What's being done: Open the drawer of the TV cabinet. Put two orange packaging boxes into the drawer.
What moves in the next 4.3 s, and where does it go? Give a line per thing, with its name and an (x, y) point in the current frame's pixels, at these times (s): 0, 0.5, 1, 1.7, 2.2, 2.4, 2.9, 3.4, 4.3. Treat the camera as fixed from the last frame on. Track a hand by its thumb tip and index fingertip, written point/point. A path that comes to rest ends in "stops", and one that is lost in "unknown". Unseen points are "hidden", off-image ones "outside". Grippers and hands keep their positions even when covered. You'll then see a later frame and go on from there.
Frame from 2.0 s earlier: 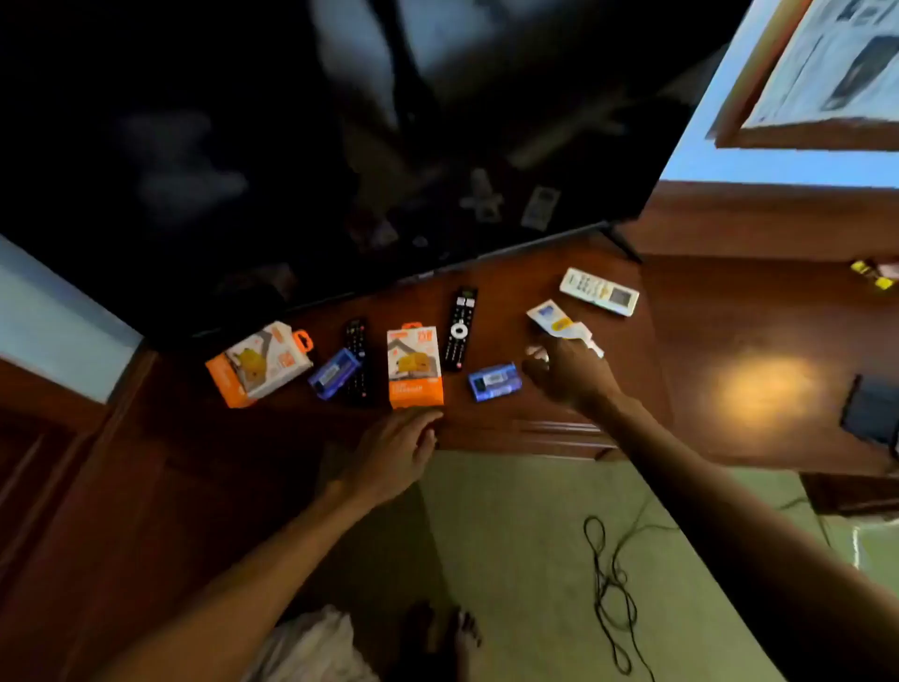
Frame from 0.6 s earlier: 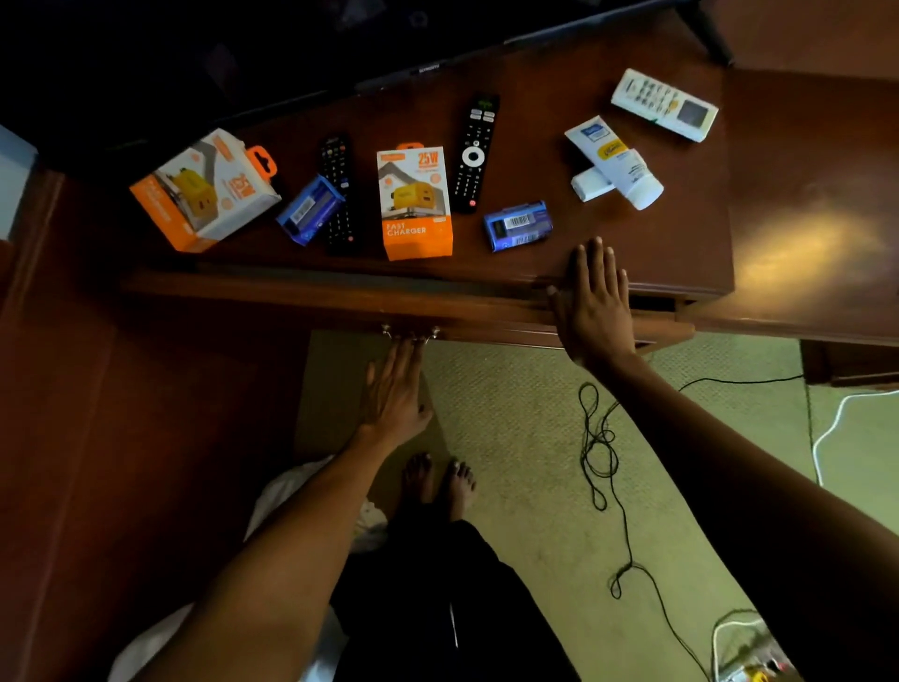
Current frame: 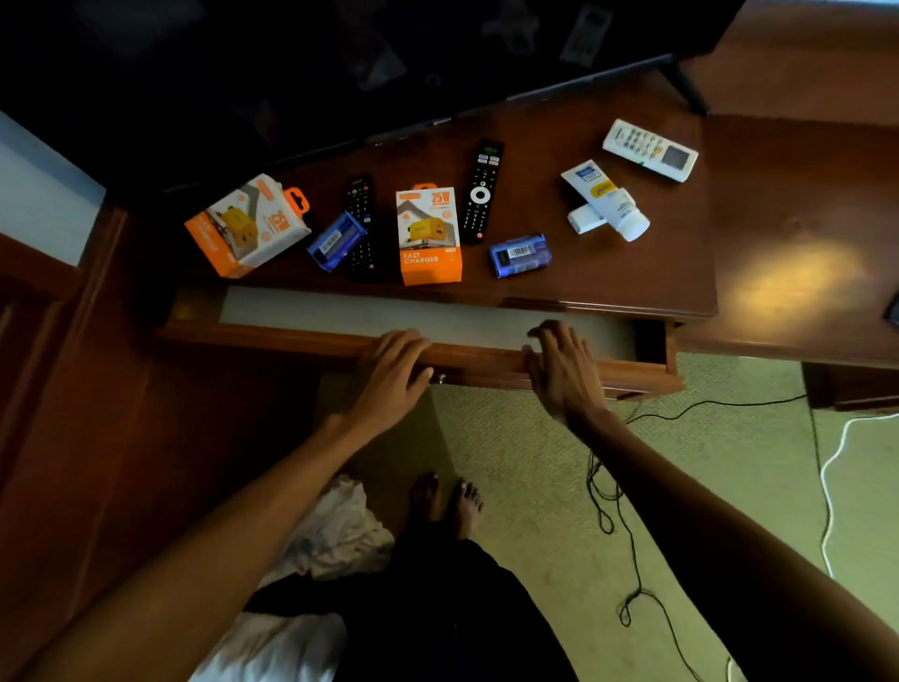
wooden drawer with white bottom: (421, 337) (418, 344) (415, 383) (409, 390) stops
orange and white charger box: (247, 225) (247, 225) (247, 225) (247, 225) (247, 225) (250, 219) (235, 208) (160, 341) (231, 369)
orange and white charger box: (428, 235) (428, 235) (428, 235) (428, 235) (428, 235) (425, 233) (410, 197) (286, 323) (310, 369)
left hand: (431, 368)/(427, 340) (428, 381)/(411, 353) (414, 475)/(404, 437) (399, 449)/(399, 418) (269, 248)/(223, 177) (268, 255)/(234, 164) (248, 237)/(213, 155) (187, 353)/(116, 301) (253, 376)/(235, 330)
right hand: (528, 350)/(534, 335) (500, 385)/(515, 377) (501, 480)/(511, 449) (496, 445)/(503, 443) (402, 244)/(452, 211) (382, 245)/(446, 191) (365, 229)/(417, 166) (262, 373)/(275, 293) (281, 388)/(312, 342)

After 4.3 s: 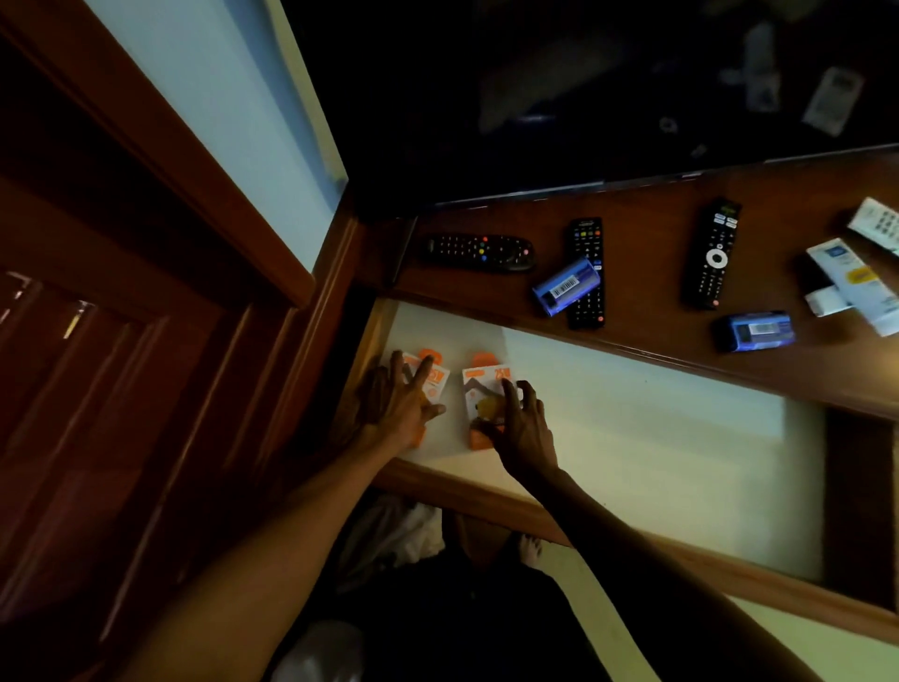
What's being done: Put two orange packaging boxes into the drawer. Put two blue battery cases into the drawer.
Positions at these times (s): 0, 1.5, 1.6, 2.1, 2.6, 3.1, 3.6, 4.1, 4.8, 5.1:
orange and white charger box: (419, 394) (387, 411) stops
orange and white charger box: (486, 404) (434, 422) stops
blue battery case: (566, 287) (566, 287) (566, 287) (576, 281) (635, 296) (585, 392) (508, 418) (495, 437) (480, 457) (476, 457)
blue battery case: (759, 332) (759, 332) (759, 332) (758, 331) (743, 329) (647, 401) (542, 438) (534, 443) (503, 461) (504, 466)
left hand: (445, 407)/(428, 355) (438, 338)/(447, 325) (484, 308)/(487, 298) (580, 311)/(587, 260) (652, 296)/(654, 253) (602, 397)/(610, 365) (515, 431)/(516, 396) (488, 438)/(509, 407) (472, 446)/(489, 428) (503, 422)/(512, 394)
right hand: (475, 426)/(506, 381) (482, 419)/(500, 400) (521, 401)/(533, 399) (746, 359)/(790, 345) (739, 353)/(796, 321) (662, 444)/(685, 376) (550, 475)/(559, 412) (549, 461)/(551, 420) (515, 477)/(518, 444) (518, 448)/(527, 415)

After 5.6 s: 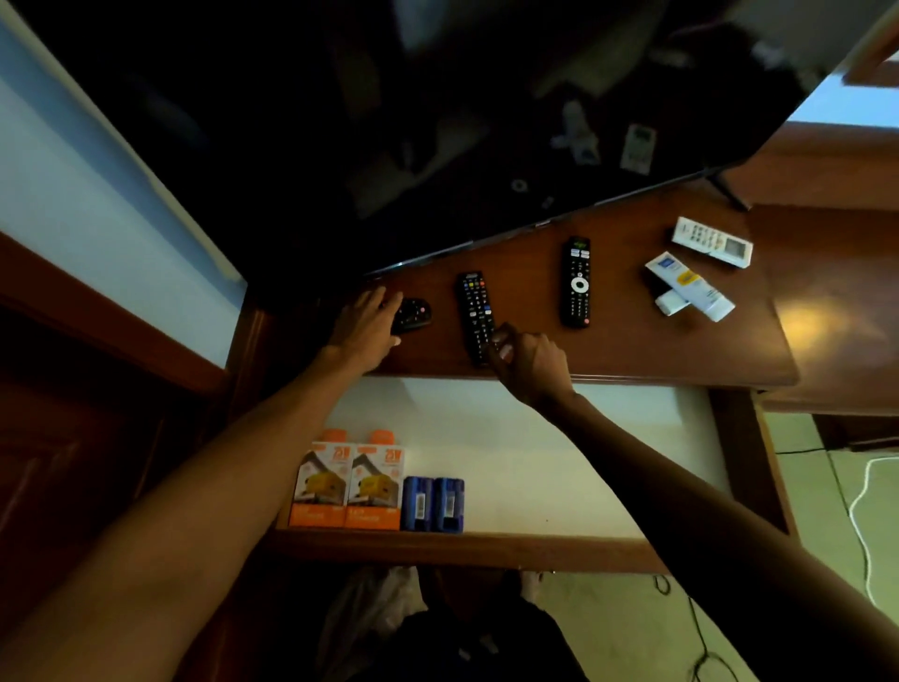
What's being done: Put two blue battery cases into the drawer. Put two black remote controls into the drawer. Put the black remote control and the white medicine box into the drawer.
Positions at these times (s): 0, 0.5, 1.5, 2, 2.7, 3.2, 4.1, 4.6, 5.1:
rounded black remote control: (391, 318) (408, 326) (499, 469) (495, 475) (481, 480) (500, 470) stops
black remote control with colored buttons: (478, 318) (476, 315) (553, 455) (535, 470) (501, 479) (502, 488) stops
black remote control with white ring: (579, 283) (579, 283) (579, 283) (579, 283) (579, 283) (579, 283) (587, 274) (607, 273) (578, 404)
white medicine tube with blue and yellow label: (690, 285) (690, 285) (690, 285) (690, 285) (690, 285) (690, 285) (690, 285) (693, 275) (659, 390)
left hand: (396, 339)/(394, 291) (410, 342)/(406, 296) (508, 470)/(486, 426) (508, 473)/(494, 430) (485, 474)/(477, 427) (502, 460)/(500, 427) (609, 274)/(587, 239) (619, 286)/(611, 253) (595, 412)/(588, 373)
right hand: (488, 345)/(495, 340) (473, 340)/(498, 294) (572, 491)/(564, 448) (546, 493)/(552, 472) (510, 499)/(517, 458) (531, 486)/(534, 463) (692, 276)/(711, 240) (689, 286)/(697, 251) (650, 413)/(659, 370)

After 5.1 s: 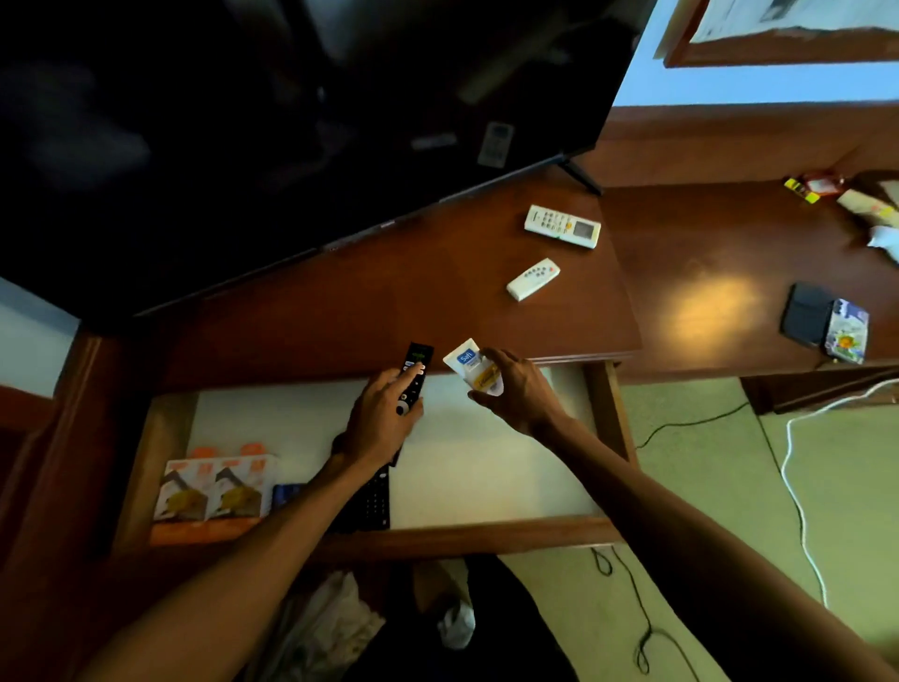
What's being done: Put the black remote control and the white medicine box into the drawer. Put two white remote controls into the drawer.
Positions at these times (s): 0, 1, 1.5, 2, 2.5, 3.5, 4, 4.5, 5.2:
black remote control with white ring: (407, 395) (429, 468) (405, 474) stops
white medicine tube with blue and yellow label: (480, 373) (483, 453) (451, 463) (425, 478) stops
small white remote control: (532, 278) (532, 278) (532, 278) (532, 278) (532, 278) (539, 268) (523, 247) (453, 292) (464, 447)
white remote control with display: (562, 226) (562, 226) (562, 226) (562, 226) (562, 226) (568, 220) (577, 217) (572, 270) (531, 462)
left hand: (422, 401)/(415, 364) (440, 468)/(436, 423) (406, 478)/(401, 417) (396, 475)/(393, 418) (411, 448)/(403, 415) (551, 275)/(537, 242) (535, 249)/(524, 221) (469, 295)/(457, 262) (476, 450)/(466, 423)
right hand: (471, 396)/(483, 354) (473, 473)/(493, 430) (451, 491)/(458, 440) (420, 499)/(434, 448) (429, 471)/(449, 444) (584, 242)/(609, 207) (584, 241)/(600, 214) (592, 246)/(592, 218) (530, 428)/(525, 416)

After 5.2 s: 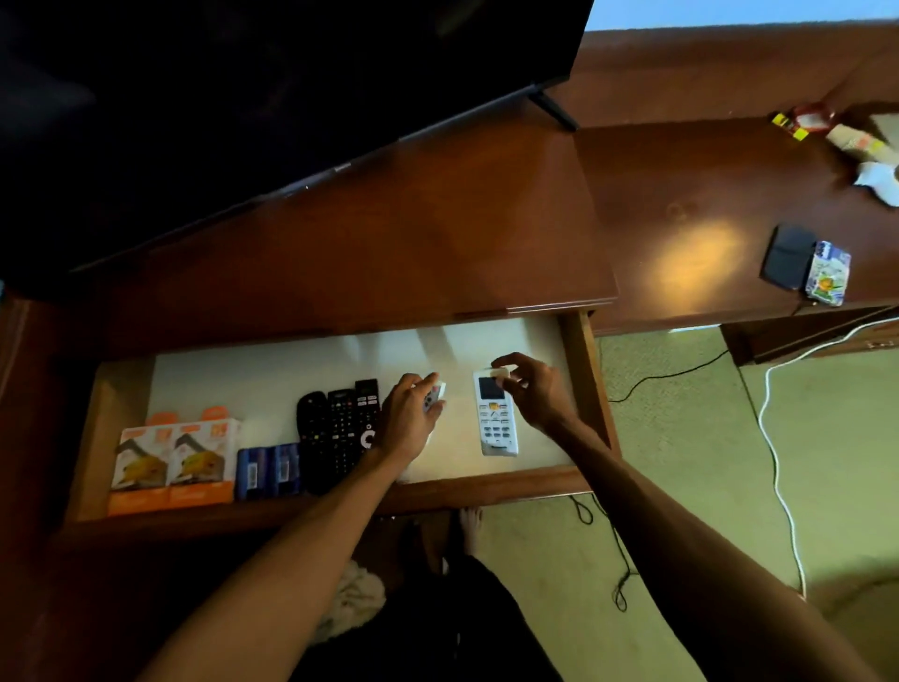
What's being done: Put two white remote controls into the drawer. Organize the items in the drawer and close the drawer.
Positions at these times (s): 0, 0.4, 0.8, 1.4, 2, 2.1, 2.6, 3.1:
wooden drawer with white bottom: (351, 422) (351, 422) (351, 422) (351, 422) (351, 422) (351, 422) (368, 417) (364, 399)
small white remote control: (431, 401) (444, 408) (431, 440) (428, 450) (411, 446) stops
white remote control with display: (496, 412) (489, 415) (482, 420) (460, 429) (429, 433) stops
left hand: (443, 404)/(434, 377) (456, 412)/(442, 392) (434, 438)/(426, 407) (425, 448)/(423, 416) (381, 444)/(379, 421) (366, 486)/(356, 446) (298, 543)/(310, 461) (307, 484)/(308, 390)
right hand: (498, 379)/(493, 367) (496, 391)/(489, 380) (476, 412)/(476, 387) (468, 415)/(468, 391) (449, 431)/(464, 403) (429, 469)/(447, 429) (426, 515)/(409, 444) (425, 468)/(404, 382)

